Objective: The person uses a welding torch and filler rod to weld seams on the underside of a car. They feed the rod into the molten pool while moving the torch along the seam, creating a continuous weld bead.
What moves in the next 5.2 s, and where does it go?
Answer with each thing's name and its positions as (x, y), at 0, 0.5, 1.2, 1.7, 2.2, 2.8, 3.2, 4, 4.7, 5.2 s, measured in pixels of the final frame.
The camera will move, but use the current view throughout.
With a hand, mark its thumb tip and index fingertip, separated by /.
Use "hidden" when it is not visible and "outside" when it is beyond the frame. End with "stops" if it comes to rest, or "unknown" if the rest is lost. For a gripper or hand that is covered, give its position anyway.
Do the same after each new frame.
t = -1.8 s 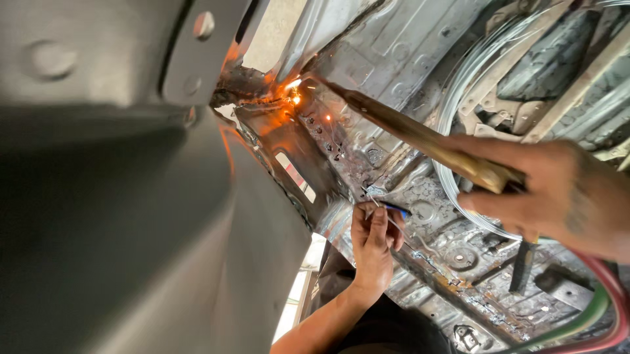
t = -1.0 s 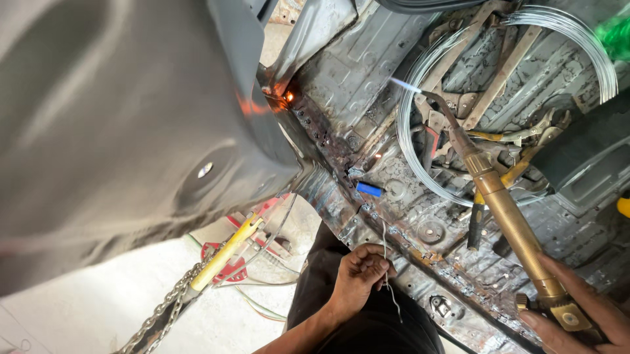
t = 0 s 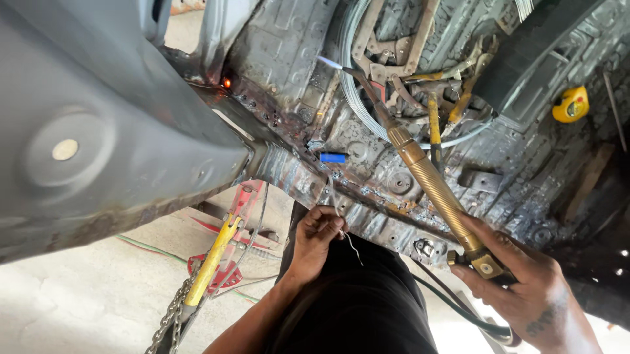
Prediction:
brass welding torch with hoses: (421, 169) (428, 177) (326, 121) (324, 127) (324, 132) (328, 130) (333, 127) (332, 131) (332, 132) (330, 141)
thin bent filler wire: (339, 215) (316, 212) (300, 188) (295, 192) (295, 197) (299, 195) (299, 190) (296, 193) (296, 193) (295, 200)
left hand: (339, 220)/(339, 217) (319, 217)/(319, 216) (294, 182)/(295, 182) (288, 192)/(289, 191) (287, 195)/(289, 194) (292, 193)/(294, 192) (295, 190)/(297, 189) (295, 193)/(297, 194) (295, 196)/(296, 194) (294, 202)/(295, 201)
right hand: (458, 274)/(469, 218) (476, 285)/(478, 223) (362, 162)/(351, 125) (360, 157)/(351, 134) (358, 161)/(350, 141) (371, 168)/(357, 139) (376, 163)/(361, 135) (373, 148)/(361, 138) (374, 150)/(361, 140) (371, 159)/(359, 148)

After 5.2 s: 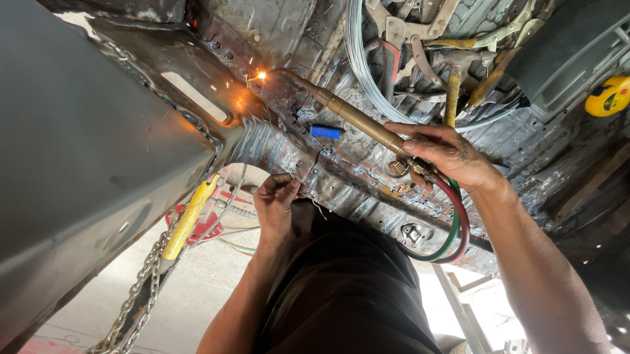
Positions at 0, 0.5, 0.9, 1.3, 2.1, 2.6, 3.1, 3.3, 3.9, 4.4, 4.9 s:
brass welding torch with hoses: (351, 115) (349, 121) (352, 120) (352, 118) (349, 126) (345, 128) (344, 129) (344, 131) (352, 144) (371, 169) (361, 172)
thin bent filler wire: (296, 178) (296, 182) (298, 181) (297, 179) (297, 183) (294, 185) (293, 185) (293, 187) (296, 198) stops
left hand: (295, 180)/(296, 180) (295, 184)/(296, 183) (296, 183)/(297, 182) (296, 181)/(297, 179) (296, 186)/(297, 184) (292, 187)/(294, 185) (292, 187)/(293, 185) (292, 188)/(294, 186) (295, 199)/(297, 197) (301, 210)/(301, 206) (300, 207)/(298, 202)
right hand: (404, 147)/(386, 127) (402, 151)/(384, 132) (405, 149)/(387, 131) (405, 149)/(387, 129) (401, 155)/(383, 136) (397, 156)/(380, 137) (395, 158)/(379, 138) (396, 160)/(378, 140) (403, 194)/(389, 157) (416, 232)/(403, 191) (403, 227)/(389, 188)

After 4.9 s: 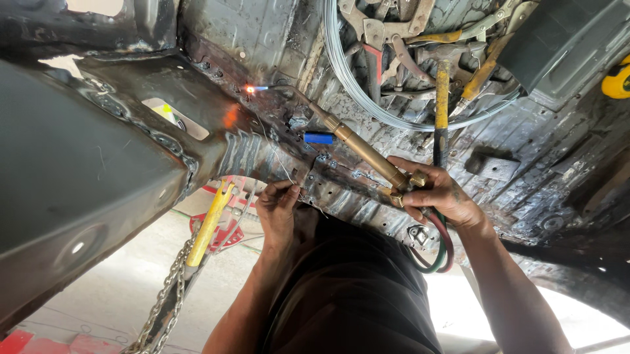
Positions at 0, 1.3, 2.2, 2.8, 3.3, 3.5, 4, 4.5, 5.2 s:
brass welding torch with hoses: (356, 144) (340, 134) (344, 132) (348, 132) (349, 131) (349, 131) (349, 131) (355, 129) (361, 128)
thin bent filler wire: (292, 182) (295, 174) (296, 172) (300, 172) (301, 172) (301, 171) (301, 170) (306, 169) (311, 168)
left hand: (296, 187)/(294, 183) (299, 180)/(297, 177) (300, 178)/(300, 176) (304, 178)/(304, 176) (305, 178)/(305, 175) (305, 177)/(304, 175) (305, 177)/(304, 175) (311, 175)/(310, 173) (315, 175)/(315, 172)
right hand: (404, 201)/(389, 161) (380, 182)/(368, 147) (390, 166)/(375, 145) (397, 161)/(379, 145) (391, 175)/(378, 145) (390, 177)/(378, 145) (390, 178)/(378, 144) (404, 159)/(386, 142) (410, 160)/(391, 142)

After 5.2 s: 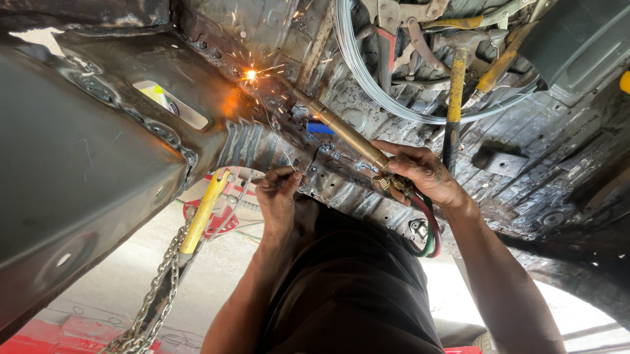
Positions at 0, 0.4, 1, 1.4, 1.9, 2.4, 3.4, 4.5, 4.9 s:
brass welding torch with hoses: (344, 129) (345, 129) (346, 128) (347, 126) (353, 125) (353, 126) (356, 123) (360, 122) (371, 120)
thin bent filler wire: (293, 167) (294, 166) (295, 165) (295, 162) (300, 161) (301, 161) (302, 158) (306, 156) (310, 153)
left hand: (297, 174)/(297, 171) (298, 174)/(298, 170) (299, 173)/(300, 169) (299, 170)/(299, 167) (305, 170)/(304, 166) (305, 170)/(305, 167) (307, 166)/(307, 164) (311, 164)/(310, 161) (318, 162)/(317, 159)
right hand: (391, 164)/(374, 144) (393, 164)/(375, 143) (393, 163)/(377, 142) (395, 161)/(378, 140) (401, 160)/(383, 139) (402, 162)/(385, 141) (405, 158)/(388, 137) (410, 158)/(392, 136) (422, 155)/(403, 132)

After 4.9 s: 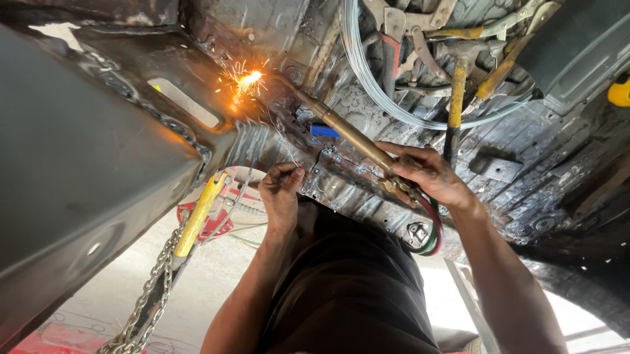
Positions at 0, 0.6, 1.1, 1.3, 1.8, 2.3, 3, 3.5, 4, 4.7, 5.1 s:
brass welding torch with hoses: (349, 133) (400, 58) (360, 64) (360, 64) (362, 63) (363, 67) (363, 69) (363, 69) (364, 70) (363, 79) (362, 79)
right hand: (395, 168)/(379, 145) (486, 85)/(452, 60) (418, 74)/(392, 61) (419, 74)/(395, 61) (417, 73)/(400, 62) (420, 74)/(401, 65) (422, 79)/(397, 69) (417, 78)/(399, 68) (418, 80)/(403, 70) (418, 90)/(403, 80) (414, 91)/(398, 80)

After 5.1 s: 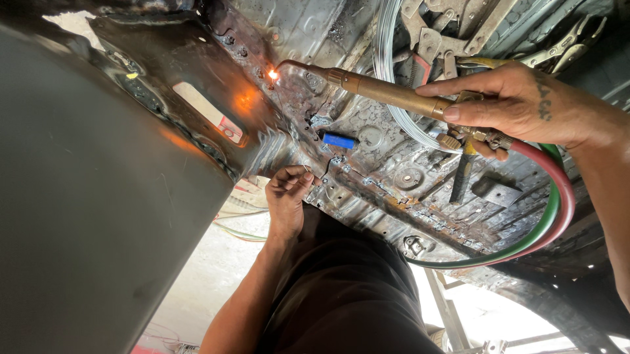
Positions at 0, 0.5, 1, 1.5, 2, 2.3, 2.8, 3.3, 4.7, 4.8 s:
brass welding torch with hoses: (388, 92) (385, 94) (384, 96) (384, 101) stops
right hand: (444, 113)/(425, 97) (442, 115)/(421, 98) (444, 119)/(419, 100) (443, 123)/(419, 105) (441, 126)/(417, 107) (437, 129)/(416, 109) (442, 131)/(417, 109) (442, 131)/(415, 110) (448, 128)/(421, 108) (448, 127)/(422, 107)

